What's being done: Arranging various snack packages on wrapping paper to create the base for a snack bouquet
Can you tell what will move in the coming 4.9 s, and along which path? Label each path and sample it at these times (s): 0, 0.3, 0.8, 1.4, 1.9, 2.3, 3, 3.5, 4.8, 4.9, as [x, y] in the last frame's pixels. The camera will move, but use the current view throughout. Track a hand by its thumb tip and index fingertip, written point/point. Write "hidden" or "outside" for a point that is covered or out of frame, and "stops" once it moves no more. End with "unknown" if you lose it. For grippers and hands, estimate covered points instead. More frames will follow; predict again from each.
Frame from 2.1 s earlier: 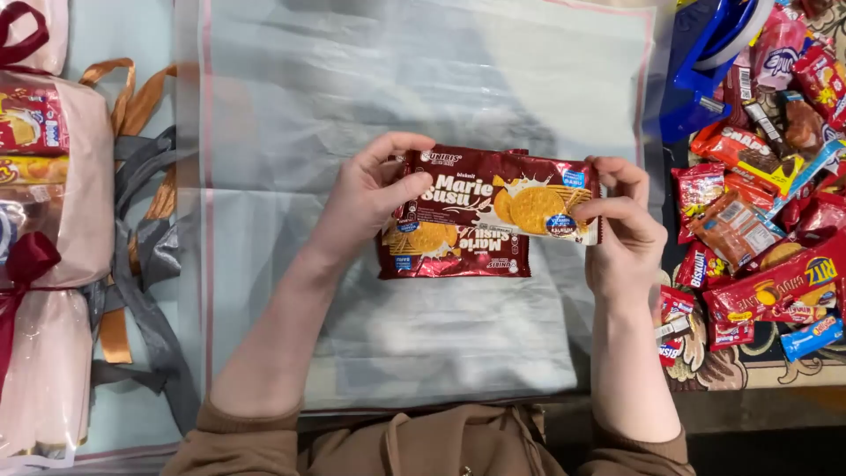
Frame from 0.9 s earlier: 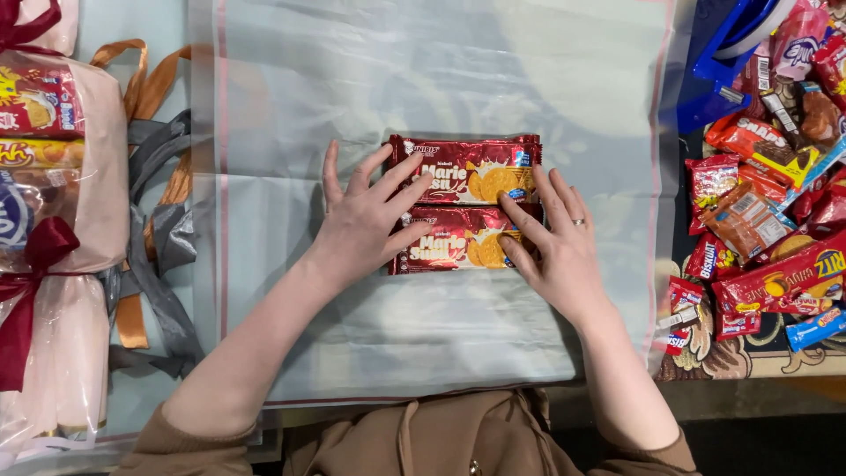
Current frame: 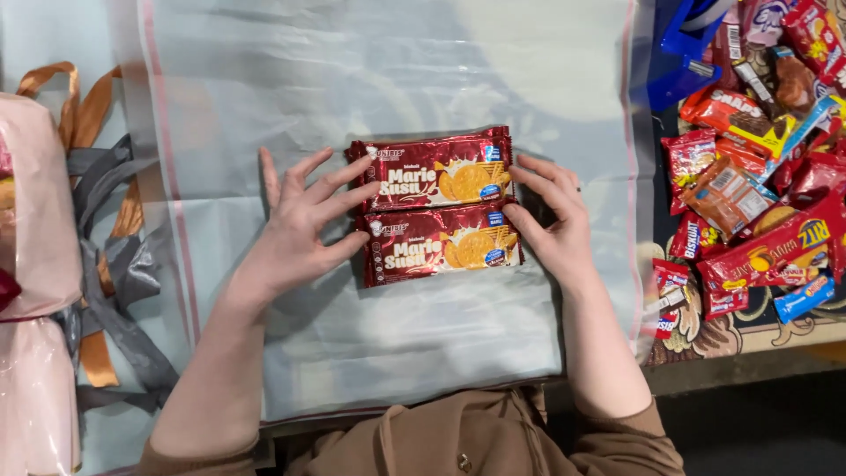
strip of clear tape: hidden hidden hidden [711, 57] [736, 60] [675, 173] [670, 185] [656, 186] [553, 123] [554, 126]
left hand: [369, 233]/[382, 187] [374, 233]/[387, 188] [377, 226]/[386, 187] [439, 193]/[452, 181] [623, 136]/[646, 109] [653, 97]/[657, 109] [706, 78]/[683, 100] [673, 92]/[668, 99] [489, 127]/[472, 130] [488, 126]/[467, 129]
right hand: [505, 204]/[513, 169] [505, 203]/[513, 171] [529, 192]/[529, 174] [710, 48]/[701, 72] [747, 46]/[743, 70] [687, 236]/[674, 259] [634, 275]/[628, 289] [634, 274]/[628, 285] [640, 113]/[645, 130] [636, 120]/[643, 140]

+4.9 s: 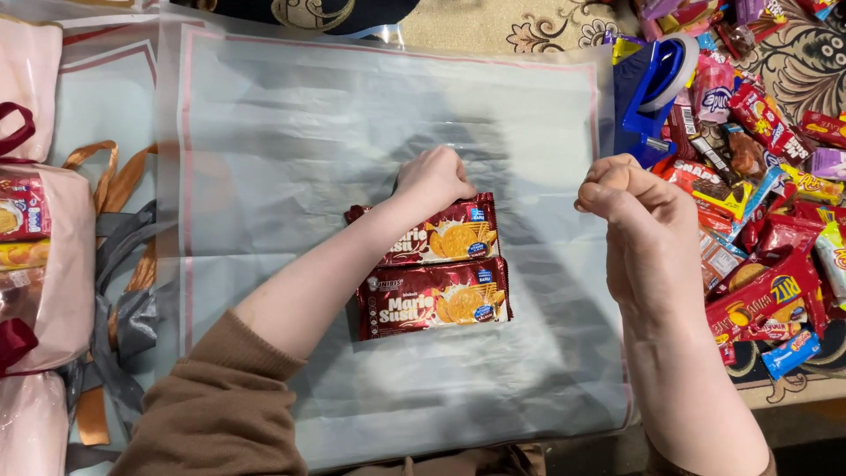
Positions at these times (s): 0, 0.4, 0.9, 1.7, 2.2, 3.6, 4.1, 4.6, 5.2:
strip of clear tape: [526, 197] [521, 236] [506, 256] [487, 277] [485, 283] [486, 269] [477, 262] stops
left hand: [472, 194]/[453, 197] [476, 196]/[459, 188] [472, 182]/[463, 185] [467, 278]/[467, 233] [471, 281]/[470, 229] [472, 280]/[471, 228] [465, 292]/[460, 221] stops
right hand: [587, 197]/[595, 214] [575, 270]/[590, 291] [560, 337]/[560, 354] [507, 364]/[504, 365] [499, 368]/[528, 326] [508, 322]/[502, 306] [471, 244]/[476, 204] [482, 209]/[465, 197] [530, 181]/[517, 166]

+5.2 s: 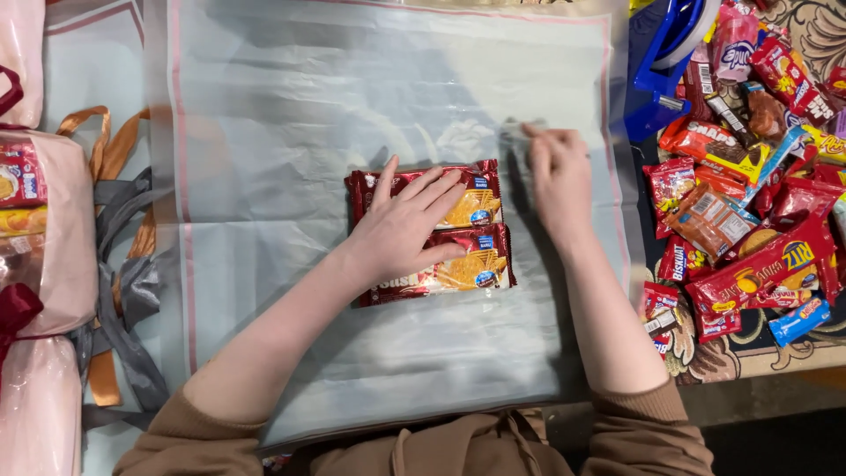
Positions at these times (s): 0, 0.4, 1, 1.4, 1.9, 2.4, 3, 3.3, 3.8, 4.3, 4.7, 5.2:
strip of clear tape: hidden [671, 98] [660, 183] [635, 219] [621, 214] [606, 211] [431, 193] [407, 177] [400, 191] [400, 228] [391, 251] [376, 265]
left hand: [469, 253]/[464, 186] [482, 228]/[473, 195] [607, 149]/[615, 161] [666, 121]/[643, 141] [645, 123]/[633, 142] [602, 107]/[600, 109] [369, 162]/[365, 159] [375, 174]/[371, 167] [389, 177]/[351, 131] [381, 174]/[380, 173] [382, 176]/[368, 171] [368, 184]/[370, 190]
right hand: [536, 144]/[523, 128] [685, 83]/[669, 100] [656, 256]/[663, 291] [620, 309]/[617, 324] [604, 298]/[603, 313] [616, 302]/[614, 318] [483, 218]/[498, 239] [428, 180]/[449, 199] [402, 212]/[414, 230] [416, 297]/[424, 311] [405, 333]/[414, 344] [401, 348]/[400, 353]

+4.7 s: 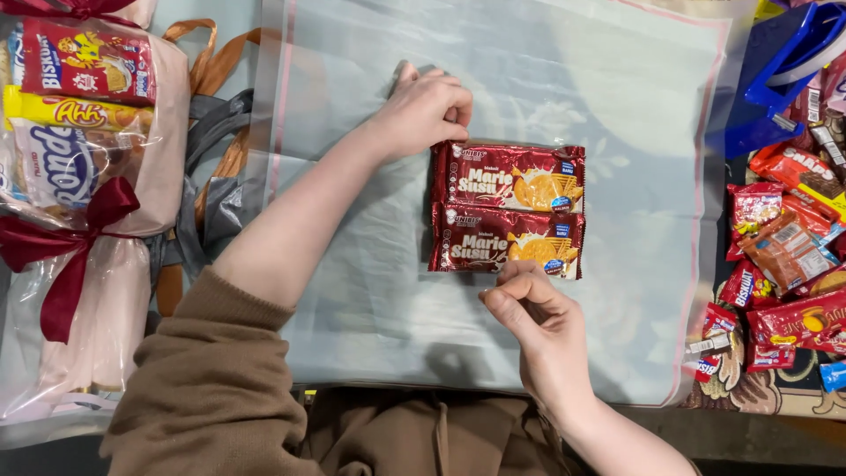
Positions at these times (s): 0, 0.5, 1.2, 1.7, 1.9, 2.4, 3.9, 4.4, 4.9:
red Ritz chocolate pack: [806, 320] [806, 320] [806, 320] [806, 320] [806, 320] [806, 320] [824, 317] [815, 160] [533, 187]
strip of clear tape: [473, 216] [458, 227] [456, 227] [458, 210] [459, 208] hidden hidden hidden hidden
left hand: [470, 140]/[458, 133] [467, 143]/[466, 151] [457, 256]/[455, 225] [452, 262]/[454, 229] [451, 270]/[454, 228] [489, 258]/[472, 170] [477, 261]/[489, 153] [479, 262]/[488, 154] [478, 205]/[489, 153]
right hand: [490, 297]/[498, 309] [473, 312]/[469, 318] [463, 315]/[454, 305] [471, 321]/[457, 300] [463, 338]/[431, 339] [549, 191]/[562, 146] outside [789, 177]/outside [570, 226]/[588, 163]

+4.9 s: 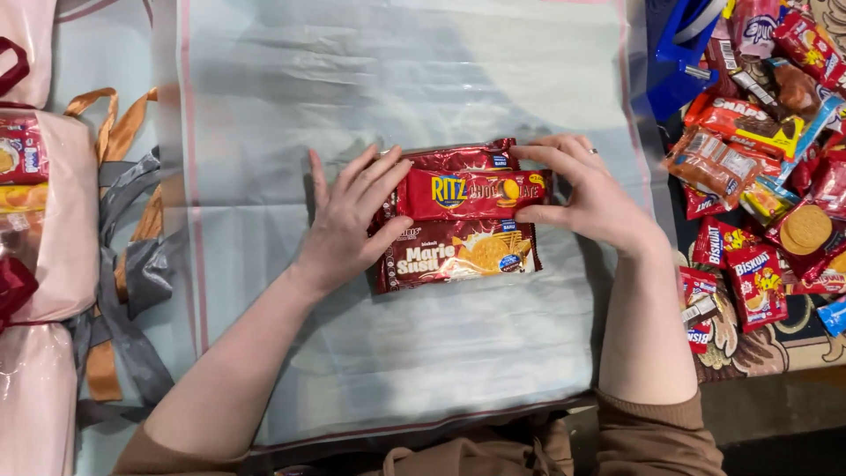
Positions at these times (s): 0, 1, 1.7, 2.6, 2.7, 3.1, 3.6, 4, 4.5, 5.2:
red Ritz chocolate pack: [473, 192] [450, 171] [481, 141] [445, 173] stops
red Ritz chocolate pack: hidden hidden hidden outside outside outside outside outside [759, 228] [443, 224]
left hand: [414, 220]/[412, 165] [392, 205]/[389, 165] [384, 197]/[370, 142] [396, 201]/[397, 160] [396, 203]/[399, 161] [394, 200]/[399, 164] [395, 204]/[400, 166] [394, 206]/[399, 169] [392, 202]/[397, 163] [421, 258]/[419, 189]
right hand: [512, 221]/[513, 154] [501, 186]/[502, 144] [545, 149]/[551, 122] [506, 190]/[509, 154] [506, 190]/[514, 156] [745, 141]/[780, 132] [804, 174]/[821, 162] outside unknown

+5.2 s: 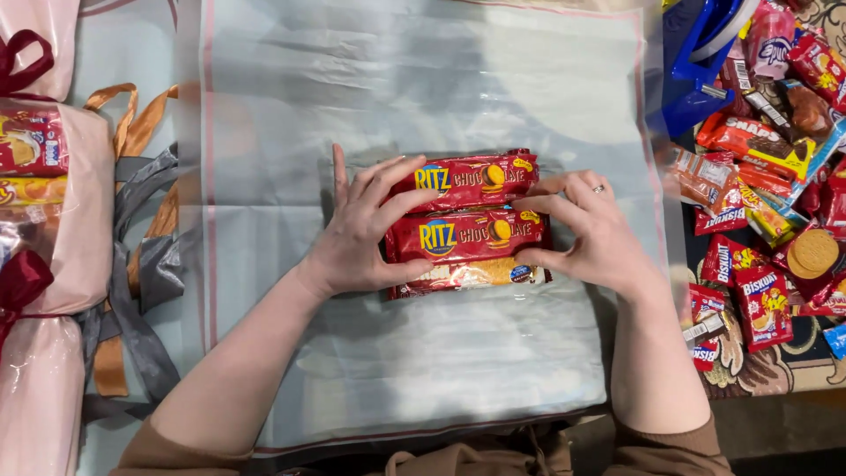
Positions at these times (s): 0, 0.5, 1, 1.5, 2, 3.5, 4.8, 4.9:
red Ritz chocolate pack: [463, 178] [459, 177] [456, 178] [463, 178] [459, 180] [330, 152] [467, 219] [467, 219]
red Ritz chocolate pack: [467, 233] [465, 227] [466, 223] [475, 223] [479, 212] [406, 215] [404, 205] [404, 202]
left hand: [436, 264]/[438, 196] [427, 251]/[432, 212] [427, 249]/[436, 209] [425, 241]/[426, 180] [427, 235]/[426, 170] [313, 213]/[283, 215] [421, 278]/[411, 207] [423, 265]/[410, 187]
right hand: [512, 250]/[519, 202] [513, 244]/[517, 203] [512, 233]/[510, 172] [555, 192]/[555, 150] [521, 215]/[520, 161] [425, 256]/[450, 256] [472, 263]/[494, 205] [468, 257]/[483, 175]

